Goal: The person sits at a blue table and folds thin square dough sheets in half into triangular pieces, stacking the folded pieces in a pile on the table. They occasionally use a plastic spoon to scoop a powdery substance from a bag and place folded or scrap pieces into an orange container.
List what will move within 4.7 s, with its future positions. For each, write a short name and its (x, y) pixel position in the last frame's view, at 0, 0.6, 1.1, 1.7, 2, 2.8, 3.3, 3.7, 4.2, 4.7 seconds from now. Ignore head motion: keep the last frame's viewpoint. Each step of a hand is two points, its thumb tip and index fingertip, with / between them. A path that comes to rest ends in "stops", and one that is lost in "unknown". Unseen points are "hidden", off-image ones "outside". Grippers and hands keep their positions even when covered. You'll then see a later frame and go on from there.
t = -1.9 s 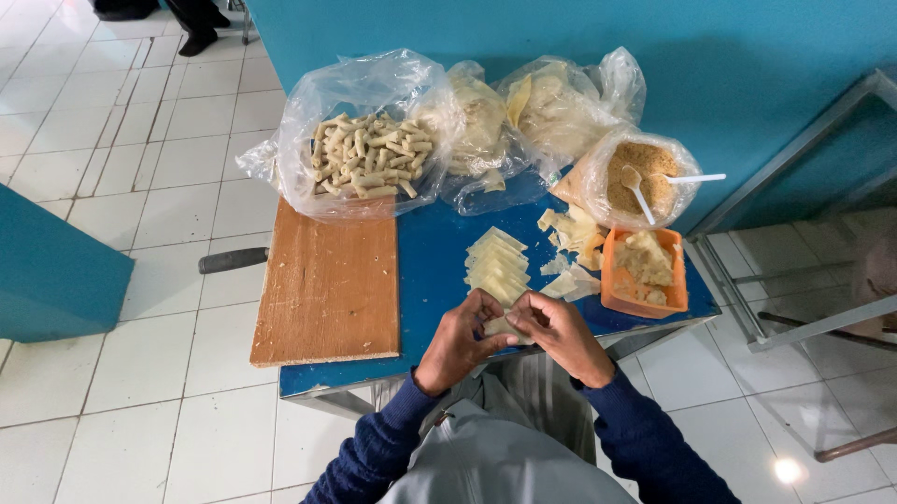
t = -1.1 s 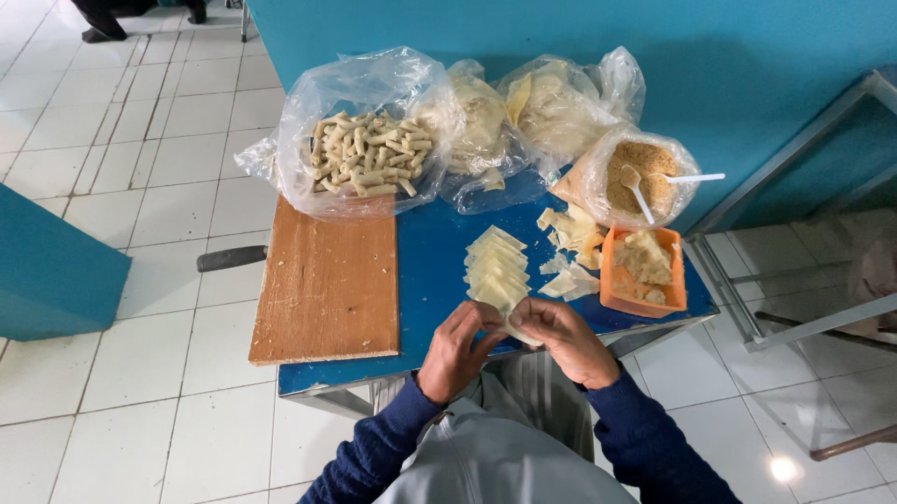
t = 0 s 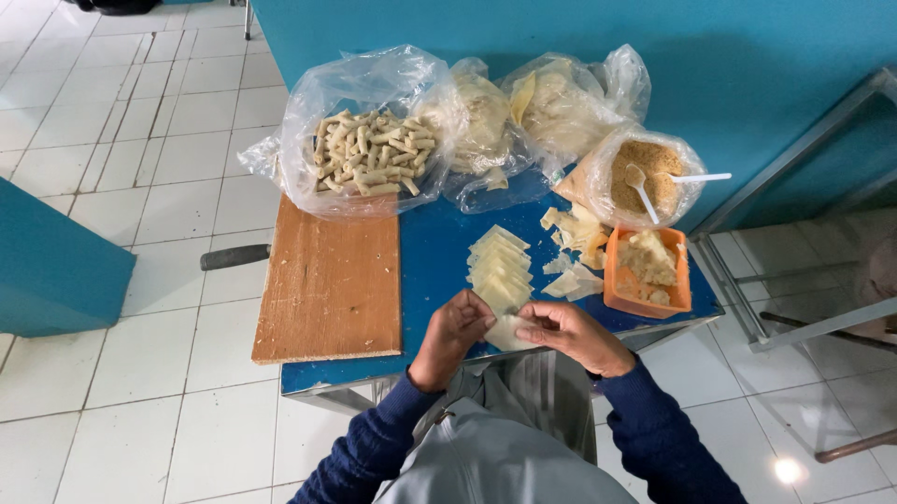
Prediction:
thin square dough sheet: (509, 332) (499, 304) (499, 307) stops
left hand: (493, 318)/(488, 315) (473, 321)/(487, 304) (490, 341)/(497, 310) (489, 358)/(496, 327) (486, 357)/(492, 326) (485, 356)/(489, 328) (488, 343)/(483, 305) (497, 344)/(483, 299) (493, 338)/(484, 299) (504, 329)/(489, 301)
right hand: (518, 334)/(517, 333) (523, 314)/(514, 303) (523, 328)/(513, 314) (660, 244)/(653, 235) (673, 226)/(662, 223) (656, 282)/(639, 266) (600, 296)/(572, 267) (527, 313)/(506, 289) (522, 314)/(495, 288) (535, 291)/(503, 262)

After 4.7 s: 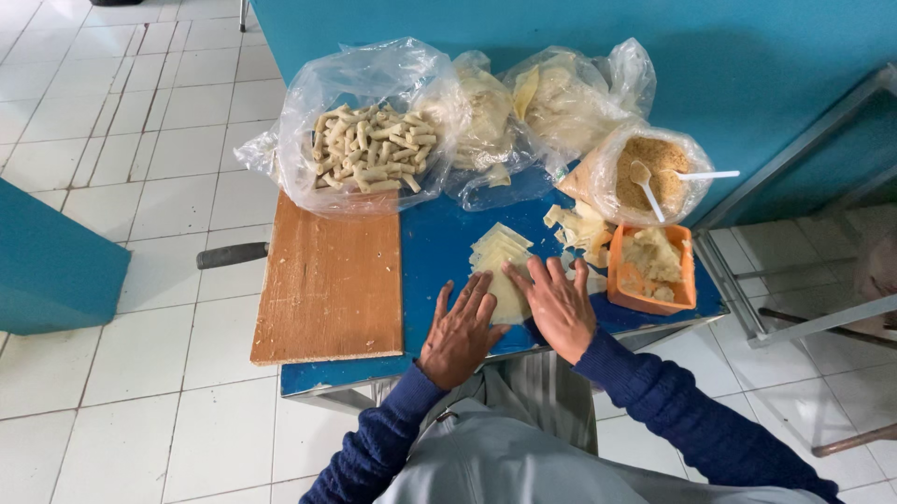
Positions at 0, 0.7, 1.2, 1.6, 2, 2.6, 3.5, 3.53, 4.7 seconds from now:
left hand: (506, 327)/(490, 299) (500, 298)/(487, 265) (497, 289)/(490, 266) (508, 289)/(491, 267) (507, 287)/(490, 265) (497, 287)/(485, 266) (483, 284)/(479, 265) (483, 284)/(479, 265) (480, 310)/(461, 294)
right hand: (536, 288)/(504, 260) (531, 272)/(503, 242) (537, 271)/(493, 245) (536, 241)/(494, 219) (546, 237)/(505, 212) (613, 285)/(613, 234) (651, 308)/(659, 302) (652, 307)/(661, 298) (671, 224)/(667, 212)

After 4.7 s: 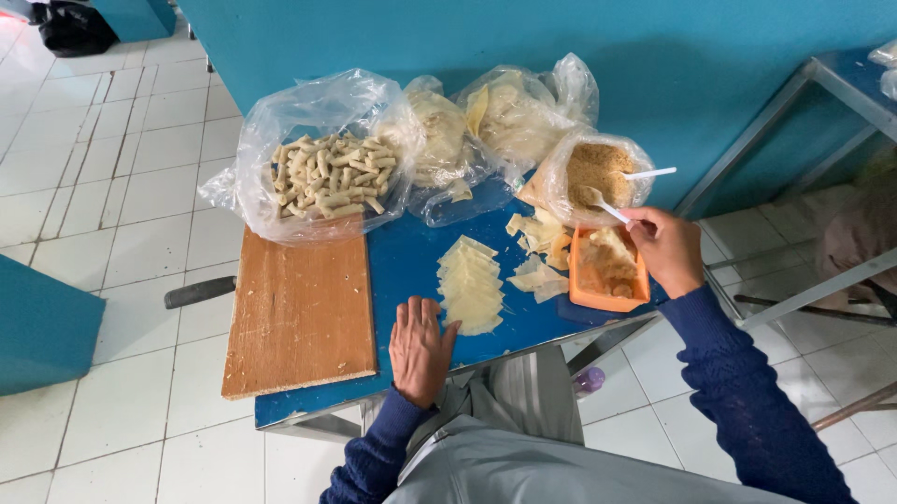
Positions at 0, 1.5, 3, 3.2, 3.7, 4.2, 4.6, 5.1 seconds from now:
white plastic spoon: (607, 207) (492, 322) (598, 201) stops
left hand: (456, 323)/(436, 309) (450, 324)/(452, 320) (464, 317)/(462, 316) (463, 317)/(462, 315) (476, 342)/(470, 313) (465, 313)/(462, 308) (466, 320)/(468, 314) (467, 313)/(468, 307)
right hand: (631, 222)/(626, 211) (547, 341)/(524, 319) (500, 323)/(492, 309) (499, 326)/(489, 307) (494, 321)/(492, 312) (493, 317)/(484, 301) (499, 327)/(483, 309) (479, 316)/(480, 307)

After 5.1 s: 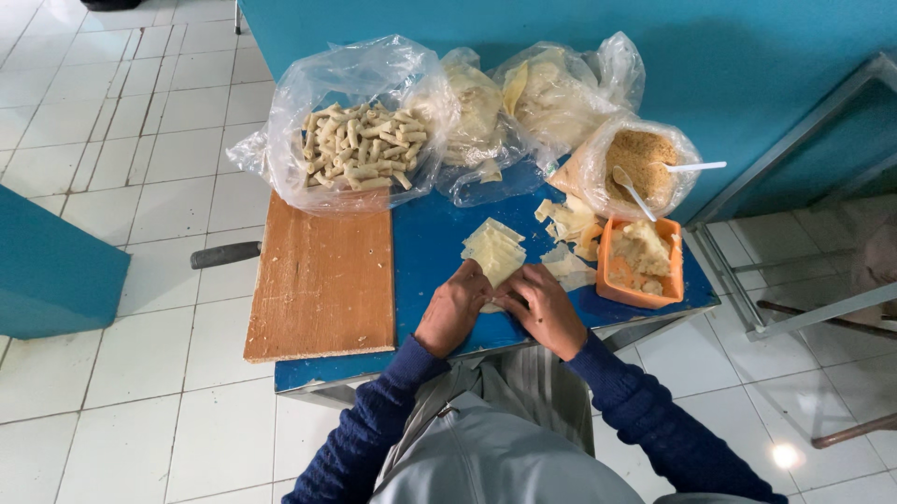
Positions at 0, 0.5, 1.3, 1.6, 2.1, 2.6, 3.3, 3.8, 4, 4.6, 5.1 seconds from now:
white plastic spoon: (634, 193) (634, 193) (634, 193) (634, 193) (633, 191) (632, 188) (643, 199) (640, 200) (622, 207) (518, 288) (511, 292)
thin square dough sheet: (493, 295) (491, 294) (493, 281) (493, 232) hidden hidden hidden hidden hidden hidden hidden
left hand: (486, 297)/(488, 291) (483, 289)/(483, 286) (504, 334)/(493, 295) (508, 334)/(507, 298) (507, 335)/(508, 299) (504, 333)/(506, 300) (499, 332)/(505, 301) (498, 333)/(504, 302) (476, 312)/(464, 290) (471, 298)/(465, 299) (472, 297)/(471, 291)
right hand: (498, 301)/(500, 292) (501, 298)/(498, 287) (493, 284)/(474, 252) (493, 239)/(480, 213) (578, 139)/(572, 149) (644, 208)/(647, 194) (661, 215)/(660, 205) (663, 218)/(661, 208) (649, 233)/(644, 220) (552, 294)/(543, 284) (559, 302)/(542, 285)

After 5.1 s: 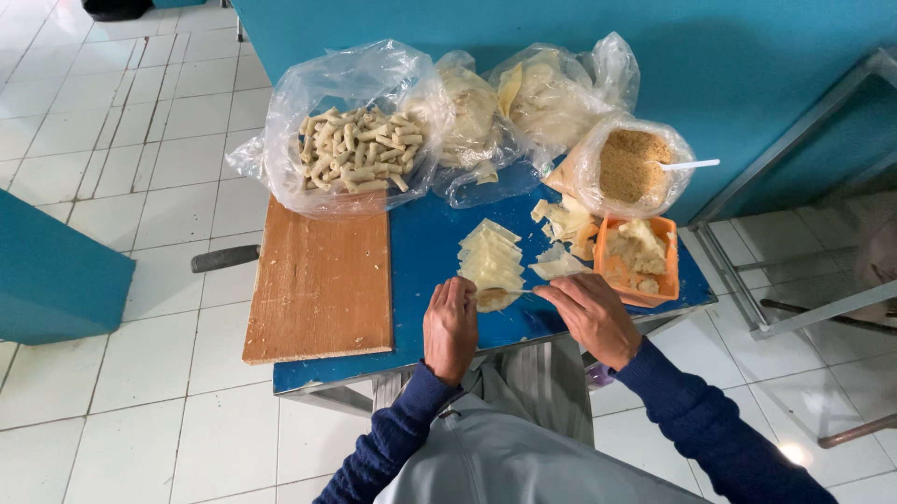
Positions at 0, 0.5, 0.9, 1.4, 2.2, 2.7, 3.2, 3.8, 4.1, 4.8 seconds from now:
white plastic spoon: (509, 293) (649, 194) (628, 199) stops
thin square dough sheet: (492, 295) (494, 293) (496, 292) (495, 294) (495, 290) (490, 287) (489, 285) (489, 283) (490, 285) (485, 263)
left hand: (470, 298)/(469, 292) (486, 314)/(480, 290) (480, 304)/(480, 286) (489, 315)/(481, 292) (488, 299)/(484, 294) (482, 292)/(483, 289) (480, 291)/(483, 287) (485, 287)/(482, 282) (481, 293)/(479, 280) (497, 319)/(491, 287)
right hand: (557, 302)/(540, 285) (677, 219)/(673, 203) (568, 269)/(552, 259) (526, 300)/(521, 288) (506, 285)/(507, 281) (505, 299)/(496, 287) (498, 293)/(497, 284) (498, 290)/(495, 278) (509, 301)/(495, 280) (497, 268)/(469, 239)

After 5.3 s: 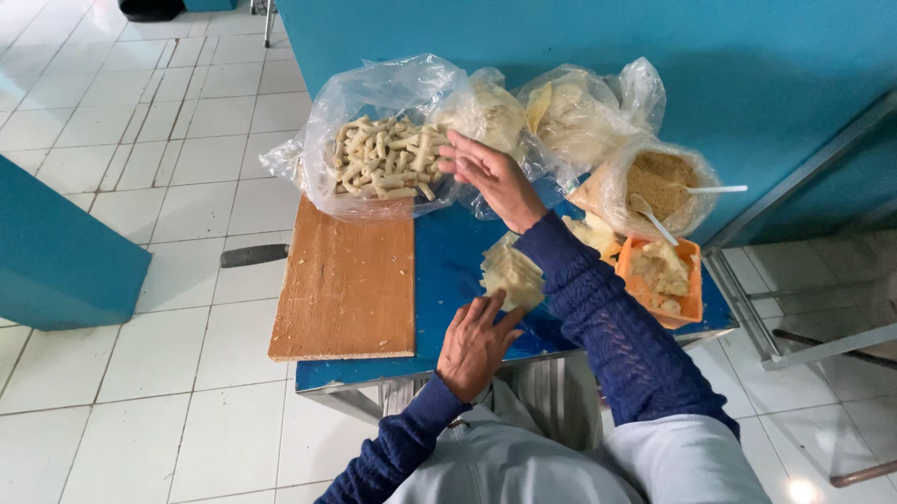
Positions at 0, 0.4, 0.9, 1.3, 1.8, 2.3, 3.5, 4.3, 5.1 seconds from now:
torn pale dough sheet: (588, 286) (588, 286) (588, 286) (575, 275) (548, 301) (529, 303) (519, 306) (513, 304) (509, 305)
small dough scrap: hidden hidden hidden hidden hidden (572, 272) (564, 281) (522, 320) (520, 314)
left hand: (518, 335)/(523, 306) (516, 334)/(523, 307) (509, 333)/(518, 310) (508, 332)/(517, 313) (544, 315)/(533, 301) (501, 306)/(505, 302) (505, 346)/(515, 323) (513, 318)/(499, 291) (511, 348)/(518, 319)
right hand: (459, 165)/(447, 137) (644, 168)/(652, 158) (624, 270)/(625, 261) (600, 278)/(603, 278) (553, 319)/(567, 304) (556, 300)/(552, 300) (580, 288)/(560, 278) (533, 307)/(534, 311) (545, 312)/(546, 303)

